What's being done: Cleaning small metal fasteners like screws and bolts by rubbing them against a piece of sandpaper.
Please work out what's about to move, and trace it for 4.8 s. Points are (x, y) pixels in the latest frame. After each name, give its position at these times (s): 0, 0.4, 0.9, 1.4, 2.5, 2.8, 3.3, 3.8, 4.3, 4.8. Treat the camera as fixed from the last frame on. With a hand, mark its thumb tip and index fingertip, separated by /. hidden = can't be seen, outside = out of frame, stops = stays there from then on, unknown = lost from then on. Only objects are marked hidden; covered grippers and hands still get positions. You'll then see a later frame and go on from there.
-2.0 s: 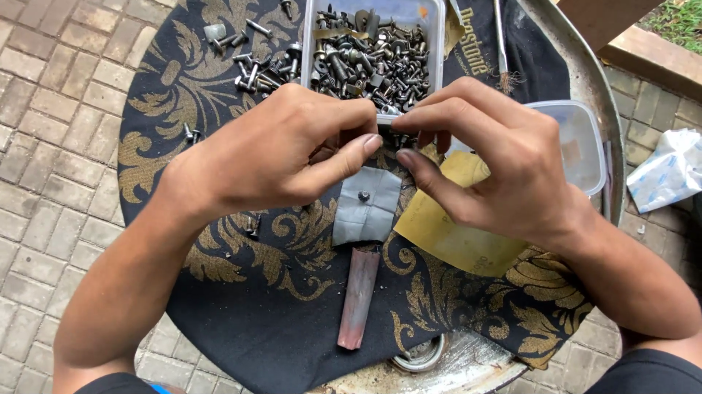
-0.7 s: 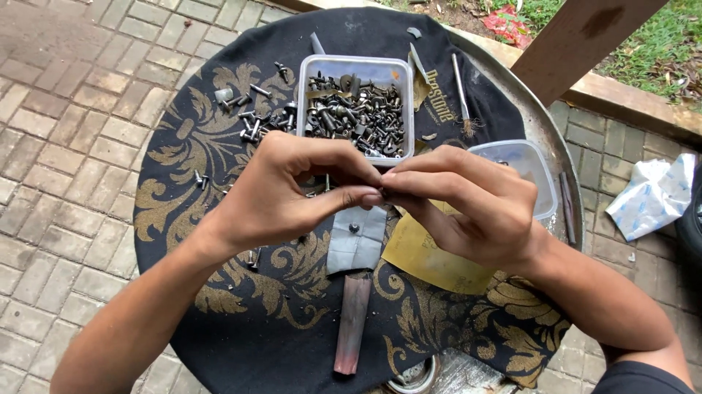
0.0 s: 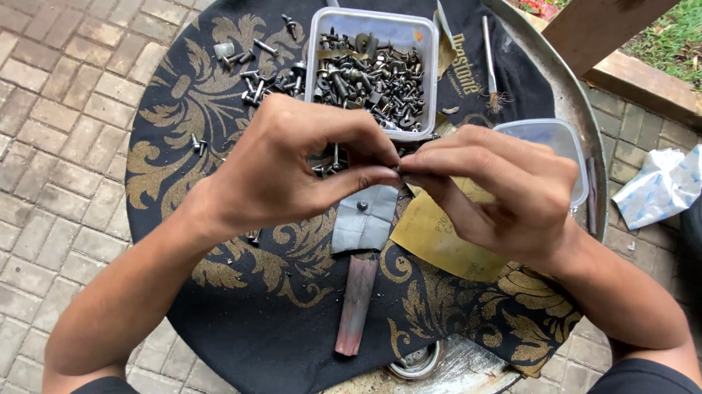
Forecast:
small metal screw: (399, 172) (368, 133) (388, 131) hidden (408, 178) (402, 169) (404, 174) (407, 179) stops
grey sandpaper piece: (364, 218) (364, 218) (469, 130) (447, 152) (466, 147) (443, 166) (442, 165) (424, 185) (446, 162) (429, 184)
left hand: (400, 190)/(397, 163) (370, 138)/(345, 139) (387, 150)/(384, 118) (394, 159)/(405, 145) (404, 181)/(414, 177) (396, 169)/(406, 165) (402, 181)/(412, 179) (399, 176)/(412, 172) (400, 183)/(415, 174) (395, 181)/(411, 175)
right hand: (412, 171)/(409, 162) (370, 221)/(392, 181) (474, 117)/(500, 110) (407, 204)/(414, 174) (421, 216)/(415, 197) (419, 234)/(401, 222) (407, 234)/(401, 216) (387, 263)/(372, 251) (411, 242)/(394, 226) (393, 259)/(378, 247)

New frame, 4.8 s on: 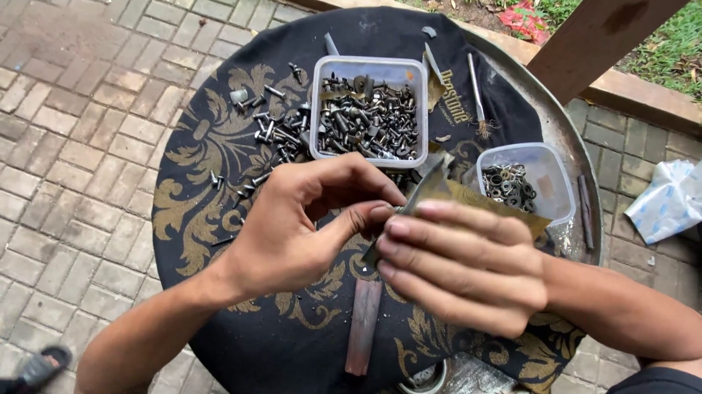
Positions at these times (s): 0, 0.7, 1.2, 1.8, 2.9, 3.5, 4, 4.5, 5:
small metal screw: (398, 209) (397, 210) (398, 211) (405, 192) (379, 174) (387, 174) (388, 188) stops
grey sandpaper piece: (417, 211) (418, 209) (441, 173) (447, 175) (438, 167) (419, 159) (414, 171) (417, 162) (414, 167)
left hand: (388, 209)/(400, 204) (387, 210)/(403, 205) (392, 212)/(402, 206) (396, 209)/(405, 181) (378, 179)/(385, 169) (383, 175)/(384, 168) (389, 188)/(392, 179) (380, 182)/(388, 180) (380, 184)/(391, 179)
right hand: (389, 279)/(375, 268) (396, 275)/(378, 267) (410, 244)/(415, 223) (449, 173)/(452, 171) (446, 256)/(422, 216) (432, 237)/(396, 209) (403, 229)/(388, 205) (404, 233)/(383, 219) (405, 237)/(382, 223)

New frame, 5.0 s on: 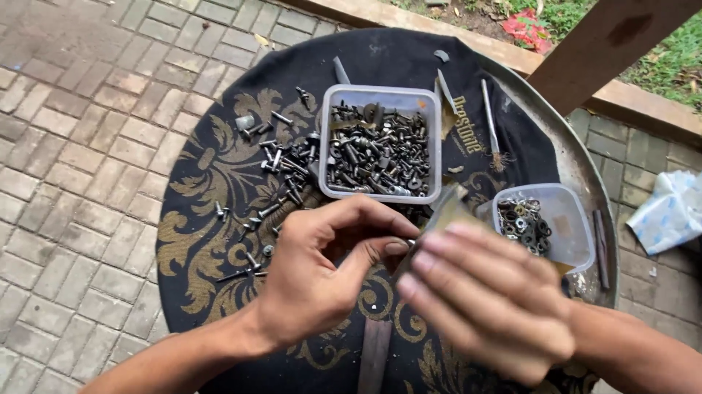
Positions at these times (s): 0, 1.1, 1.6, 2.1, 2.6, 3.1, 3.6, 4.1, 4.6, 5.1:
small metal screw: (410, 243) (406, 247) (408, 246) (412, 255) (408, 244) (409, 246) (409, 241) (408, 226) (410, 228) (416, 237)
grey sandpaper piece: (438, 228) (446, 221) (436, 229) (471, 220) (451, 221) (455, 216) (461, 212) (451, 216) (445, 218) (449, 227)
left hand: (399, 240)/(412, 235) (397, 240)/(409, 238) (394, 241)/(410, 240) (407, 247)/(418, 248) (406, 242)/(411, 240) (389, 241)/(409, 237) (364, 237)/(408, 228) (396, 229)/(410, 210) (404, 237)/(408, 214) (406, 236)/(418, 224)
right hand: (428, 303)/(403, 287) (427, 277)/(415, 257) (415, 295)/(400, 281) (483, 306)/(465, 241) (428, 279)/(414, 262) (430, 277)/(418, 259) (471, 283)/(446, 236) (474, 271)/(430, 240) (428, 265)/(414, 254) (463, 289)/(434, 254)

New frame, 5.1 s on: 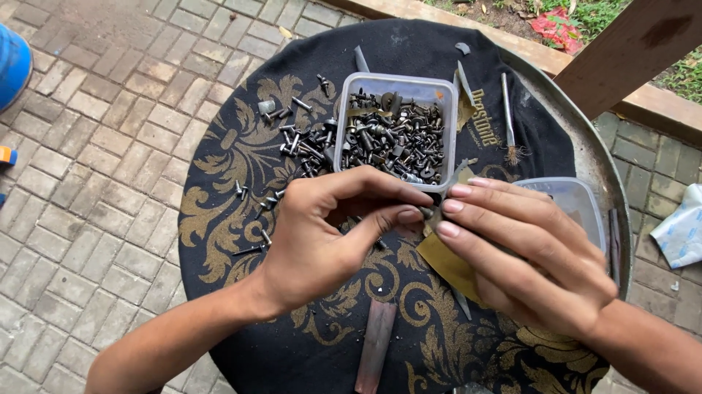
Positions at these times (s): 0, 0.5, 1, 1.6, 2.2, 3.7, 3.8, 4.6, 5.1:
small metal screw: (426, 212) (409, 201) (409, 208) (412, 224) stops
grey sandpaper piece: (457, 202) (473, 175) (479, 178) (469, 184) (465, 192) (448, 201) (468, 185) (462, 190) (449, 206)
left hand: (416, 211)/(428, 200) (401, 198)/(409, 189) (390, 205)/(402, 195) (371, 221)/(404, 214) (370, 227)/(408, 215) (365, 220)/(402, 209) (367, 219)/(401, 209) (371, 223)/(404, 214) (366, 224)/(404, 215)
right hand: (467, 261)/(442, 227) (460, 222)/(440, 209) (465, 267)/(431, 229) (432, 253)/(417, 241) (427, 259)/(414, 244) (414, 263)/(402, 252) (436, 245)/(431, 231) (422, 252)/(413, 241) (415, 264)/(401, 258)

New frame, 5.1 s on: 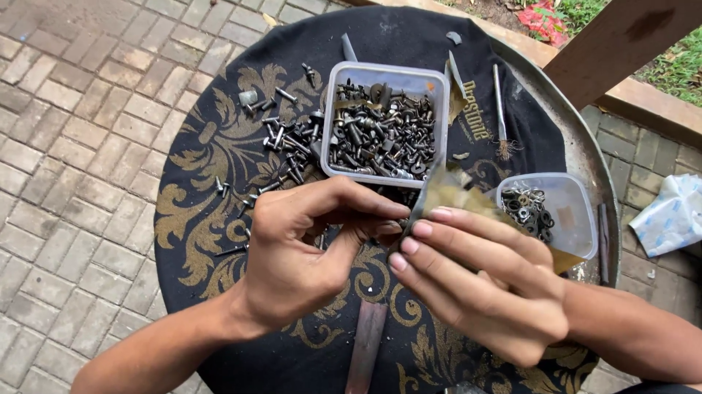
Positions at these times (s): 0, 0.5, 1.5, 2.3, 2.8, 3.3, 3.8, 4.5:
small metal screw: (403, 223) (406, 226) (411, 215) (409, 219) (410, 225) (412, 225) (409, 219) (406, 209)
grey sandpaper piece: (444, 205) (459, 188) (462, 184) (464, 183) (461, 192) (463, 186) (456, 200) (474, 194)
left hand: (355, 224)/(396, 214) (366, 224)/(397, 214) (387, 222)/(401, 209) (400, 225)/(404, 210) (397, 225)/(402, 216) (406, 228)/(399, 225) (406, 230)/(401, 227) (399, 213)/(406, 194)
right hand: (408, 266)/(393, 260) (431, 264)/(419, 236) (416, 256)/(405, 251) (428, 261)/(408, 249) (418, 260)/(407, 252) (423, 248)/(414, 243) (407, 266)/(398, 267) (449, 233)/(437, 226)

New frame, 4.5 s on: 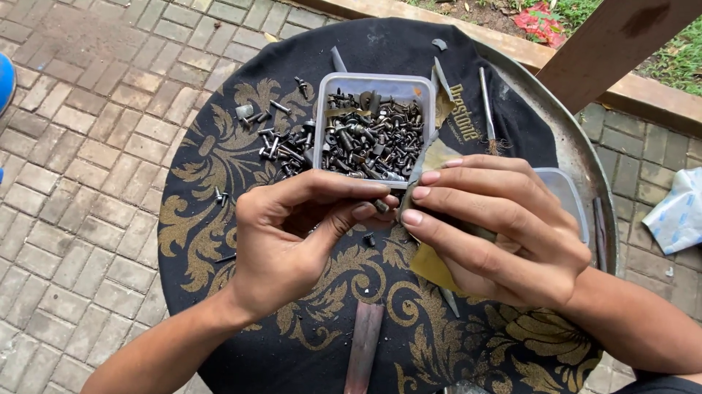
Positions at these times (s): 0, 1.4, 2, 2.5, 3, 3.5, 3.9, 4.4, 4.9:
small metal screw: (381, 205) (389, 212) (395, 218) (392, 220) (393, 220) (396, 219) (382, 188) (384, 193) (377, 193)
grey sandpaper piece: (441, 186) (425, 179) (435, 182) (424, 199) (434, 182) (451, 209) (458, 168) (449, 172) (423, 235)
left hand: (375, 208)/(380, 190) (381, 223)/(374, 200) (386, 230)/(378, 208) (383, 232)/(373, 220) (379, 233)/(372, 226) (388, 234)/(380, 217) (379, 196)/(373, 177) (382, 208)/(373, 175) (381, 215)/(366, 171)
right hand: (421, 224)/(407, 218) (411, 250)/(390, 236) (416, 260)/(394, 236) (416, 277)/(392, 251) (407, 259)/(402, 224) (485, 196)/(472, 180) (442, 173)/(505, 125) (420, 202)/(498, 132) (400, 246)/(399, 208)

